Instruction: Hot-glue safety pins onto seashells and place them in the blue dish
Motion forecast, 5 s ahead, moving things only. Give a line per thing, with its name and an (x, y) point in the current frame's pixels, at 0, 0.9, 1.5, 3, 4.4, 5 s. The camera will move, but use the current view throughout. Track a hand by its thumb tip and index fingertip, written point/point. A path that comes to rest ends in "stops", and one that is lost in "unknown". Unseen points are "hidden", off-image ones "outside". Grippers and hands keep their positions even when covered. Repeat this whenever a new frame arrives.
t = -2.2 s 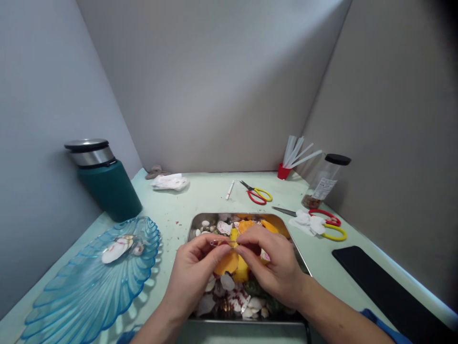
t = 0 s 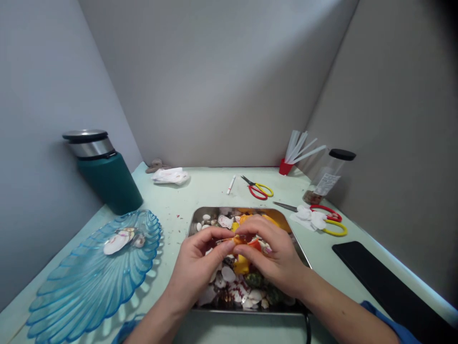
orange seashell with safety pin: (234, 244) (235, 245) (237, 246) (233, 236) (233, 231) (233, 243)
left hand: (234, 241)/(235, 237) (232, 241)/(228, 240) (227, 249)/(237, 251) (225, 243)/(235, 217) (219, 225)/(226, 218) (234, 243)/(234, 234)
right hand: (238, 245)/(237, 238) (246, 239)/(243, 244) (249, 244)/(245, 246) (242, 247)/(227, 239) (249, 236)/(236, 234) (243, 238)/(238, 240)

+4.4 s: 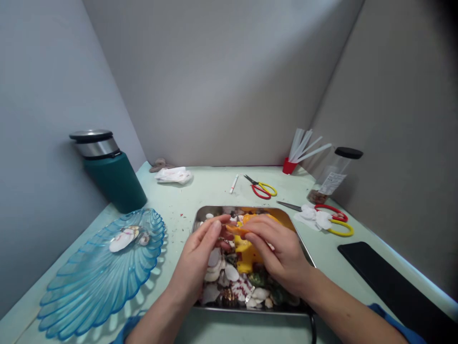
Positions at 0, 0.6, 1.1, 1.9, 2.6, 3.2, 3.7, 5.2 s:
orange seashell with safety pin: (236, 230) (237, 242) (238, 246) (239, 238) (239, 244) (240, 241) (238, 241) (244, 230)
left hand: (222, 224)/(230, 217) (237, 242)/(237, 233) (233, 240)/(237, 247) (229, 232)/(229, 224) (235, 239)/(235, 224) (235, 239)/(234, 224) (238, 243)/(240, 241) (231, 237)/(230, 228)
right hand: (252, 235)/(239, 233) (246, 237)/(241, 239) (247, 239)/(244, 247) (244, 239)/(248, 249) (244, 241)/(247, 253) (247, 238)/(246, 249) (245, 238)/(239, 235) (256, 221)/(254, 223)

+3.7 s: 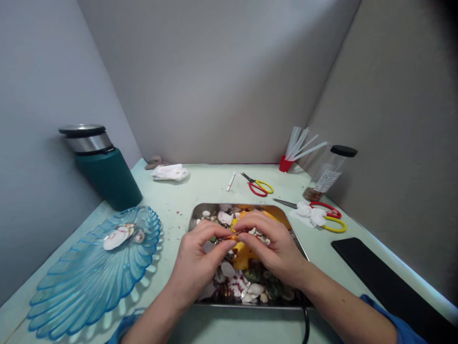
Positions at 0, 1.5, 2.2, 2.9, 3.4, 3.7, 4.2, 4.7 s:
orange seashell with safety pin: (235, 238) (241, 226) (239, 230) (235, 238) (234, 237) (236, 238) (240, 227) (240, 236)
left hand: (234, 240)/(237, 238) (228, 234)/(227, 225) (237, 238)/(233, 226) (233, 244)/(236, 238) (234, 242)/(237, 239) (231, 236)/(236, 234) (227, 229)/(229, 216) (233, 239)/(229, 213)
right hand: (242, 235)/(235, 231) (253, 218)/(250, 220) (251, 224)/(245, 226) (245, 237)/(235, 234) (245, 238)/(235, 236) (248, 234)/(237, 233) (247, 237)/(234, 236) (245, 241)/(233, 233)

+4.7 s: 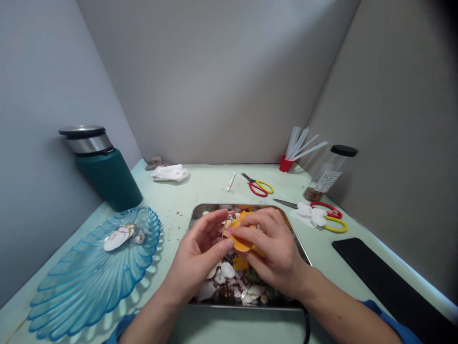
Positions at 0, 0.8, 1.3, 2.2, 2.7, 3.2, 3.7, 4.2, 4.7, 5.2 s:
orange seashell with safety pin: (240, 237) (231, 247) (231, 248) (232, 246) (232, 248) (232, 247) (233, 250) (234, 253) (230, 242) (231, 238)
left hand: (233, 240)/(229, 213) (227, 233)/(227, 218) (233, 235)/(232, 227) (234, 234)/(229, 225) (232, 234)/(231, 231) (234, 234)/(229, 225) (233, 236)/(234, 233) (233, 239)/(235, 239) (226, 227)/(225, 220) (228, 227)/(229, 225)
right hand: (245, 242)/(233, 234) (243, 235)/(234, 225) (243, 233)/(238, 232) (243, 231)/(238, 231) (244, 233)/(235, 231) (245, 232)/(235, 230) (243, 236)/(234, 235) (244, 239)/(235, 241) (243, 233)/(243, 223) (241, 242)/(246, 254)

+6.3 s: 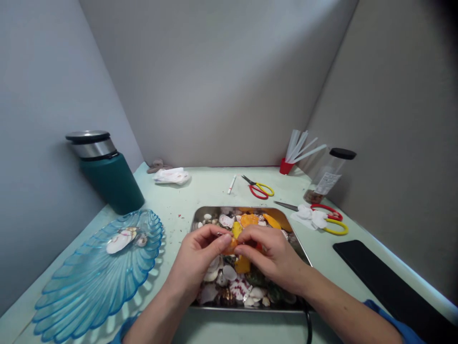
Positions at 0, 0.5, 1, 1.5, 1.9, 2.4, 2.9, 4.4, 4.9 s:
left hand: (231, 236)/(231, 238) (236, 237)/(234, 230) (239, 243)/(235, 238) (236, 240)/(238, 241) (231, 234)/(234, 232) (236, 241)/(238, 236) (234, 234)/(237, 220) (236, 237)/(236, 232) (231, 231)/(234, 235)
right hand: (238, 247)/(240, 251) (240, 243)/(243, 253) (239, 243)/(243, 252) (241, 239)/(245, 251) (237, 241)/(246, 252) (240, 240)/(241, 247) (239, 250)/(230, 238) (245, 238)/(240, 236) (244, 242)/(240, 240)

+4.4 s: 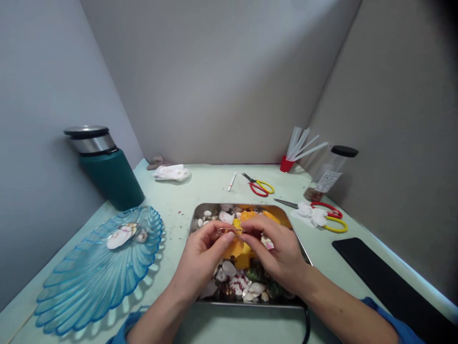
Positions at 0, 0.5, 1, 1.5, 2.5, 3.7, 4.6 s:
left hand: (236, 233)/(236, 229) (231, 227)/(234, 232) (234, 231)/(234, 235) (236, 236)/(234, 241) (237, 245)/(237, 243) (236, 237)/(240, 242) (240, 243)/(244, 248)
right hand: (245, 235)/(240, 232) (244, 238)/(239, 236) (243, 240)/(247, 254) (242, 243)/(249, 257) (246, 248)/(249, 260) (245, 243)/(249, 257) (248, 241)/(240, 237)

